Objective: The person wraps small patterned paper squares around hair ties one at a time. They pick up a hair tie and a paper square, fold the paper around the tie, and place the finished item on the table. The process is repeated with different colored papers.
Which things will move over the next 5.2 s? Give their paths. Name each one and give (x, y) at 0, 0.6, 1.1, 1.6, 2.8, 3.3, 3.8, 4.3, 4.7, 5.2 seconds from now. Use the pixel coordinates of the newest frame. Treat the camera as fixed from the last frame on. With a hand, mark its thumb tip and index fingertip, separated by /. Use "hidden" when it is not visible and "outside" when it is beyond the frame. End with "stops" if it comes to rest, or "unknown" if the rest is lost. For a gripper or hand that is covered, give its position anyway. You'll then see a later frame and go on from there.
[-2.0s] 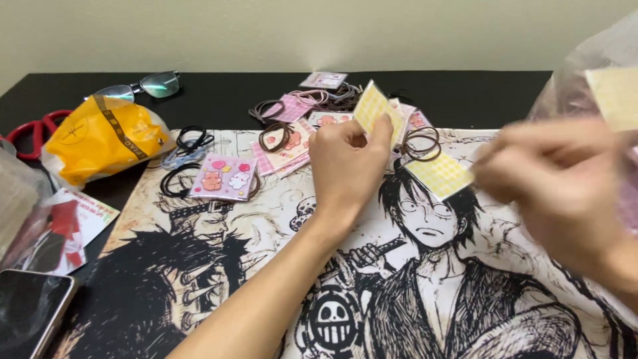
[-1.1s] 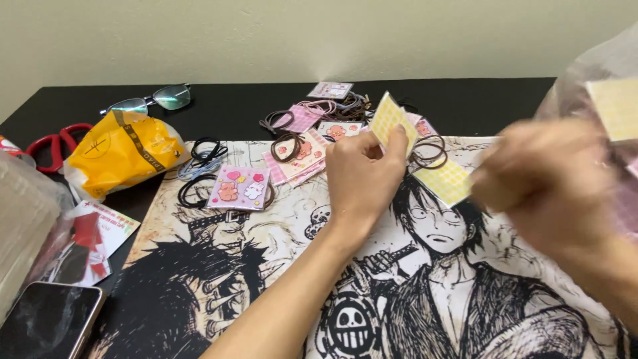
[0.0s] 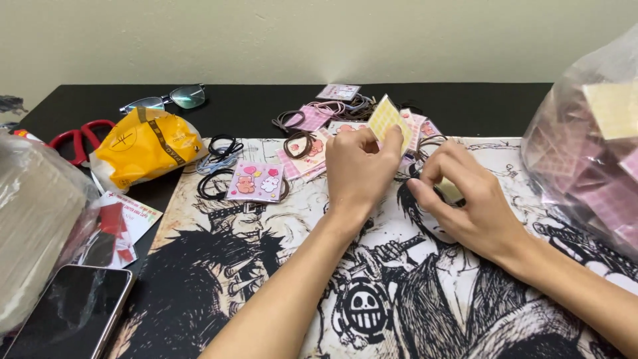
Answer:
yellow checkered paper packet: (390, 124) (410, 93) (390, 128) (406, 121) (383, 88) (385, 132) (401, 95) (394, 107) (404, 112) (401, 139)
left hand: (392, 129)/(396, 163) (416, 101)/(408, 143) (395, 133)/(390, 171) (412, 125)/(405, 163) (392, 100)/(383, 140) (395, 134)/(397, 158) (409, 97)/(389, 141) (401, 111)/(409, 132) (411, 119)/(403, 154) (407, 140)/(408, 165)
right hand: (411, 184)/(428, 194) (428, 202)/(473, 211) (452, 162)/(475, 182) (450, 164)/(473, 198) (401, 187)/(404, 174) (453, 152)/(480, 184) (446, 191)/(486, 205) (411, 180)/(408, 150) (435, 186)/(455, 218) (439, 154)/(480, 180)

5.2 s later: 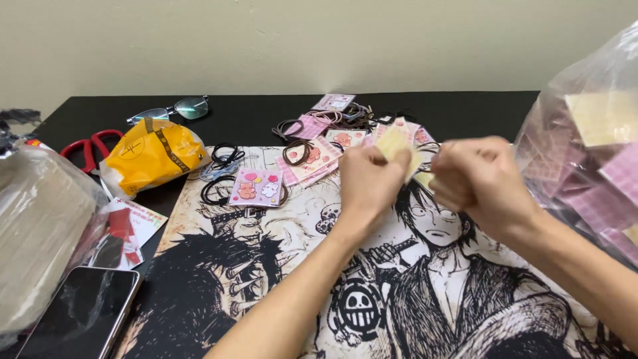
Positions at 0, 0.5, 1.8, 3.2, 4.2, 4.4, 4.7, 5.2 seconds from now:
yellow checkered paper packet: (398, 151) (392, 147) (395, 136) (379, 138) (391, 144) (386, 140) (386, 124) (409, 176)
left hand: (403, 151)/(405, 175) (399, 148)/(402, 174) (401, 142)/(406, 166) (396, 148)/(393, 183) (402, 153)/(400, 185) (398, 143)/(396, 174) (404, 132)/(403, 163) (424, 182)/(417, 199)
right hand: (434, 164)/(473, 189) (422, 151)/(428, 163) (433, 164)/(460, 192) (430, 167)/(434, 190) (450, 161)/(442, 171) (428, 174)/(430, 195) (417, 195)/(429, 219) (424, 178)/(415, 160)

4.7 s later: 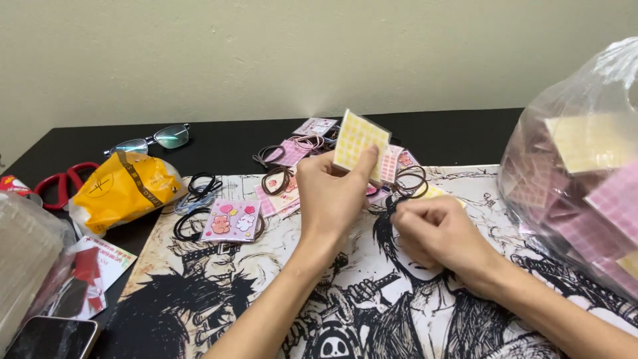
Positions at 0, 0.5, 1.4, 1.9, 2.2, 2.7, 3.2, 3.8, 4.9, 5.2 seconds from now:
yellow checkered paper packet: (361, 146) (389, 198) (395, 186) (392, 192) (387, 191) (351, 182) (347, 179) (349, 177) (371, 188) (374, 186)
brown hair ties: (411, 182) hidden hidden (415, 187) (414, 187) (405, 176) (431, 145) (428, 185) (421, 183) (428, 182)
left hand: (380, 154)/(379, 186) (405, 203)/(398, 221) (409, 199)/(414, 199) (406, 189)/(400, 185) (396, 186)/(391, 206) (374, 176)/(375, 166) (373, 179)/(367, 170) (382, 177)/(373, 168) (397, 193)/(387, 181) (403, 194)/(392, 183)
right hand: (397, 217)/(410, 243) (403, 200)/(393, 181) (412, 191)/(406, 180) (426, 176)/(417, 172) (425, 176)/(416, 170) (405, 189)/(393, 181) (443, 164)/(434, 164) (408, 184)/(408, 166) (402, 192)/(404, 170) (407, 190)/(413, 172)

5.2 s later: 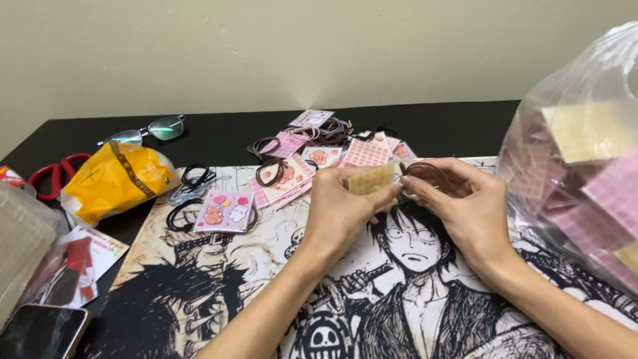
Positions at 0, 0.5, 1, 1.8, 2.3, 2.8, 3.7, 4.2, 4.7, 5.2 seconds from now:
yellow checkered paper packet: (372, 181) (372, 182) (376, 189) (401, 171) (398, 168) (386, 157) (387, 190) (396, 191) stops
brown hair ties: (427, 177) (423, 179) (411, 189) (431, 178) hidden hidden hidden hidden hidden hidden
left hand: (400, 189)/(390, 177) (405, 191)/(393, 173) (405, 192)/(393, 177) (394, 172)/(381, 161) (386, 169)/(376, 160) (376, 158)/(367, 155) (389, 184)/(392, 180) (397, 188)/(399, 183) (400, 198)/(403, 188) (401, 197)/(401, 189)
right hand: (404, 184)/(410, 166) (399, 182)/(410, 172) (403, 176)/(401, 172) (412, 165)/(404, 164) (399, 184)/(391, 165) (402, 184)/(404, 153) (415, 172)/(403, 162) (431, 158)/(399, 167) (411, 178)/(397, 176) (407, 180)/(398, 178)

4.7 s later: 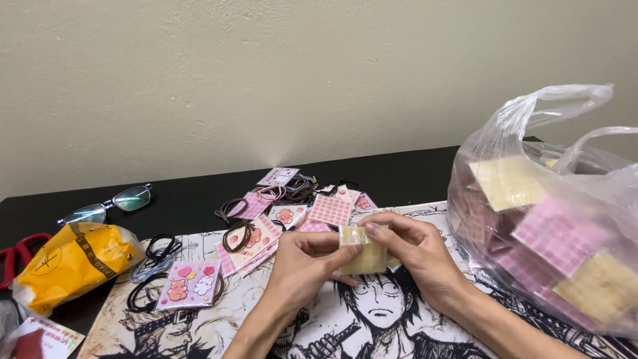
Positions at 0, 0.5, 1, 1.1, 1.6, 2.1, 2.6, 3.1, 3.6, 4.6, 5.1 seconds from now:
yellow checkered paper packet: (362, 249) (362, 247) (362, 244) (359, 241) (358, 239) (504, 170) hidden hidden hidden hidden hidden
yellow checkered paper packet: (393, 263) (393, 263) (393, 263) (393, 263) (393, 263) (393, 263) (393, 263) (392, 249) (310, 236) (309, 245) (299, 243)
left hand: (362, 251)/(366, 240) (363, 250)/(364, 240) (365, 247)/(363, 235) (362, 239)/(361, 232) (364, 219)/(358, 204) (381, 216)/(381, 206) (430, 259)/(418, 214) (373, 275)/(381, 272) (303, 247)/(304, 230) (312, 247)/(305, 222) (299, 239)/(295, 225)
right hand: (371, 229)/(360, 227) (368, 232)/(361, 229) (371, 233)/(365, 226) (371, 233)/(365, 226) (373, 216)/(373, 219) (516, 155)/(512, 160) (532, 154)/(516, 143) (555, 94)/(532, 98) (335, 247)/(330, 218) (321, 248)/(318, 212) (320, 247)/(321, 213)

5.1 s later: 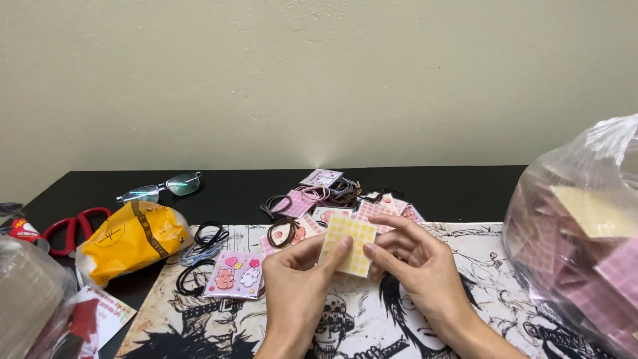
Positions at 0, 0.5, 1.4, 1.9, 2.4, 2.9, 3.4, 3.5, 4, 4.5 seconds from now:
yellow checkered paper packet: (348, 245) (342, 260) (334, 261) (346, 258) (344, 262) (346, 251) (347, 248) (353, 249) (365, 258) (307, 242)
left hand: (351, 242)/(345, 227) (366, 241)/(368, 247) (360, 259)/(370, 252) (366, 261)/(365, 238) (358, 260)/(346, 221) (353, 254)/(342, 221) (356, 256)/(335, 213) (364, 257)/(350, 220) (356, 258)/(359, 229) (322, 239)/(320, 218)
right hand: (368, 252)/(369, 218) (366, 257)/(355, 226) (371, 257)/(365, 236) (371, 254)/(364, 231) (365, 261)/(358, 231) (361, 259)/(356, 238) (363, 258)/(358, 240) (364, 257)/(358, 235) (379, 243)/(373, 232) (349, 276)/(333, 255)

